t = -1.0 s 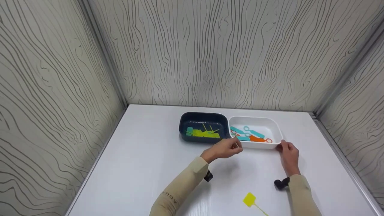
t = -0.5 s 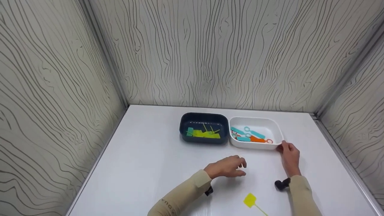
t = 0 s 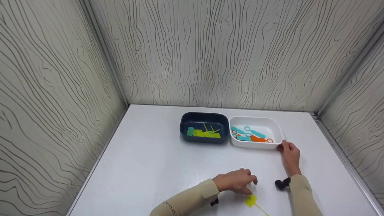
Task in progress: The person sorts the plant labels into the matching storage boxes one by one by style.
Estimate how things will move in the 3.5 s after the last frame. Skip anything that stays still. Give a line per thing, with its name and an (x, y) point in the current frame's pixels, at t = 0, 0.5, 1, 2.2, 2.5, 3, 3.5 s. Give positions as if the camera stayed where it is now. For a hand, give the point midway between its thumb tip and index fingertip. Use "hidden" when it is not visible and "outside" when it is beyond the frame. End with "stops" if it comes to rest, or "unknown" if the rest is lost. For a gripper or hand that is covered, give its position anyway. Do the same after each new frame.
yellow T-shaped plant label: (251, 202) (253, 202) (253, 201) (232, 166) (226, 152) (213, 131) (208, 128)
left hand: (258, 195) (259, 206) (257, 206) (240, 167) (234, 152) (219, 132) (214, 127)

